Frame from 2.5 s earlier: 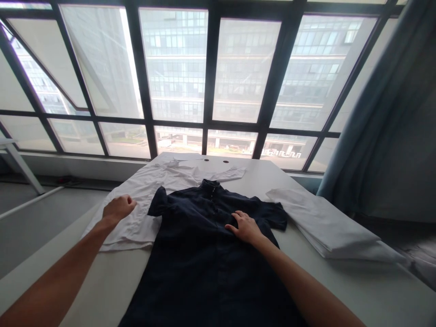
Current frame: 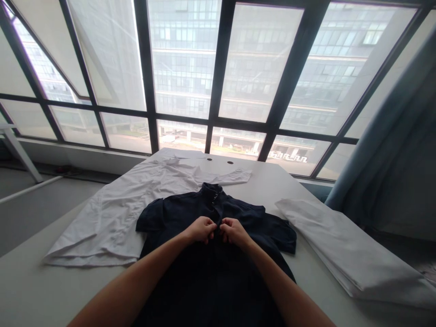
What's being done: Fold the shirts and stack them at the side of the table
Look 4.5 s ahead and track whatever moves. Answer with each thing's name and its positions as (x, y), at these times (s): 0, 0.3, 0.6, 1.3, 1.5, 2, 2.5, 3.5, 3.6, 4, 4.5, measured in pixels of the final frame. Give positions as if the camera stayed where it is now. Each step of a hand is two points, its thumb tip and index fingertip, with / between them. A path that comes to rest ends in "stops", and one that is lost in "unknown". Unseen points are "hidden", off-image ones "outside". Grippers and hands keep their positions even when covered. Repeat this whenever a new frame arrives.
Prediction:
left hand: (219, 225)/(214, 232) (219, 227)/(216, 233) (218, 227)/(215, 233) (218, 225)/(216, 232) (221, 223)/(218, 234) (217, 226)/(218, 232) (213, 230)/(222, 222) (217, 211)/(214, 216) stops
right hand: (218, 226)/(220, 228) (215, 227)/(219, 229) (216, 228)/(220, 230) (220, 226)/(218, 226) (217, 228)/(218, 228) (219, 229)/(220, 230) (216, 211)/(220, 215) stops

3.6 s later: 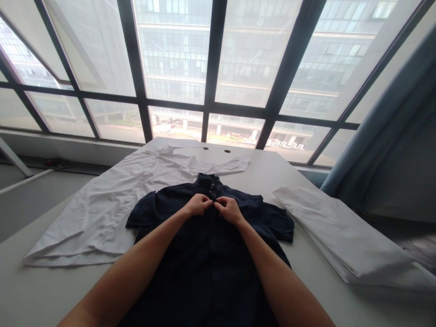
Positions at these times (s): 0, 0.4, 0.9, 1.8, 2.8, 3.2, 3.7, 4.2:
left hand: (214, 202)/(210, 207) (213, 202)/(211, 207) (216, 201)/(212, 207) (208, 203)/(208, 194) (202, 190)/(199, 196) (203, 194)/(202, 184) (199, 184)/(199, 187) (201, 191)/(201, 185)
right hand: (214, 203)/(214, 204) (213, 205)/(213, 203) (213, 204)/(214, 205) (217, 202)/(216, 200) (219, 184)/(226, 183) (221, 179)/(222, 174) (226, 179)/(231, 188) (228, 178)/(226, 184)

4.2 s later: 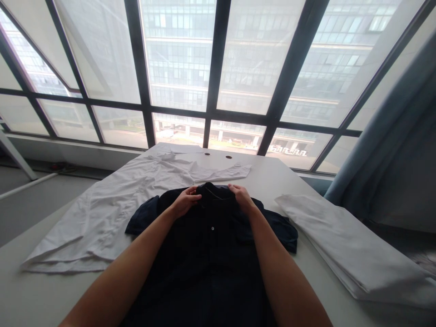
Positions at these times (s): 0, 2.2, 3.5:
left hand: (202, 197)/(202, 190) (215, 205)/(217, 201) (200, 181)/(203, 182)
right hand: (229, 184)/(227, 190) (221, 195)/(222, 187) (223, 189)/(221, 187)

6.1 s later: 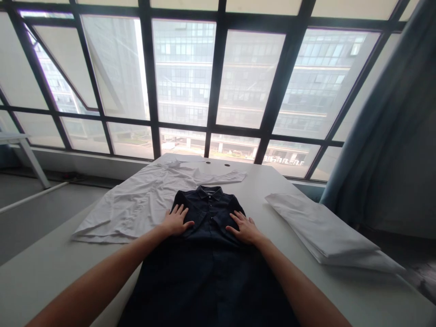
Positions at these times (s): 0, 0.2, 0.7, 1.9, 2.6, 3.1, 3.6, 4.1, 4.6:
navy short-sleeved shirt: (213, 250) (212, 246) (211, 241) (205, 242) (208, 237) (209, 237) (213, 241) (216, 260) (219, 269)
left hand: (192, 219)/(188, 207) (196, 221)/(192, 208) (206, 213)/(203, 207) (192, 211)/(194, 206) (203, 198)/(204, 193) (201, 203)/(202, 195) (200, 212)/(199, 202) (172, 230)/(169, 218) (157, 273)/(160, 246)
right hand: (228, 227)/(231, 213) (228, 225)/(232, 213) (226, 216)/(230, 211) (206, 206)/(208, 207) (205, 218)/(206, 209) (215, 216)/(218, 207) (227, 212)/(232, 204) (259, 236)/(266, 229) (284, 293)/(285, 283)

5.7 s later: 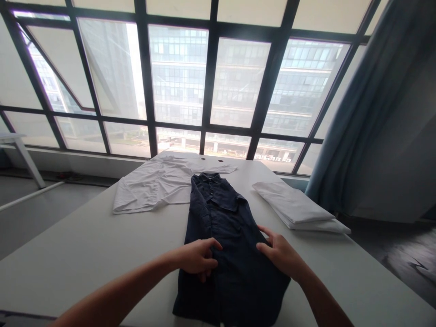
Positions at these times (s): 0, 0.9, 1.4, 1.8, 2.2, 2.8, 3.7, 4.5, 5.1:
navy short-sleeved shirt: (223, 234) (211, 231) (211, 232) (212, 229) (214, 226) (213, 217) (214, 214) stops
left hand: (217, 266)/(223, 253) (185, 292)/(183, 295) (203, 222)/(205, 224) (201, 204)/(203, 204) (210, 204)/(212, 203) (208, 194)/(208, 187) (213, 187)/(212, 186) (226, 184)/(224, 184) (228, 182)/(227, 180)
right hand: (254, 244)/(251, 226) (209, 279)/(224, 289) (208, 271)/(221, 286) (209, 275)/(216, 278) (213, 282)/(219, 284) (198, 243)/(195, 222) (200, 247)/(192, 237) (198, 247)/(190, 234) (194, 249)/(187, 238)

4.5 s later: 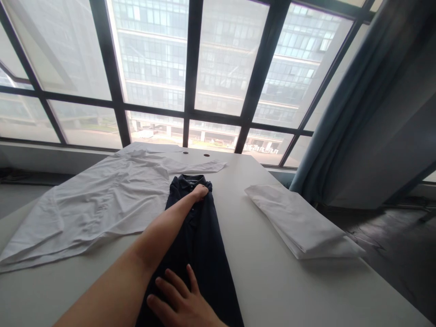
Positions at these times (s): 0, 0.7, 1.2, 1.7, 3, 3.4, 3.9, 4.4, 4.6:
navy short-sleeved shirt: (194, 247) (197, 245) (189, 264) (187, 273) (189, 240) (185, 246) (182, 264) (187, 265) (188, 263)
left hand: (212, 189)/(209, 188) (213, 186)/(213, 184) (180, 216)/(185, 218) outside/(166, 319) (176, 187)/(178, 192) (181, 259)/(186, 233) (182, 300)/(185, 259) (173, 220)/(171, 206) (176, 221)/(176, 208)
right hand: (161, 323)/(148, 298) outside/(143, 306) (198, 275)/(187, 263) (238, 303)/(211, 279) (217, 198)/(216, 198) (189, 250)/(194, 230) (183, 284)/(191, 252) (196, 225)/(204, 211) (195, 222)/(202, 209)

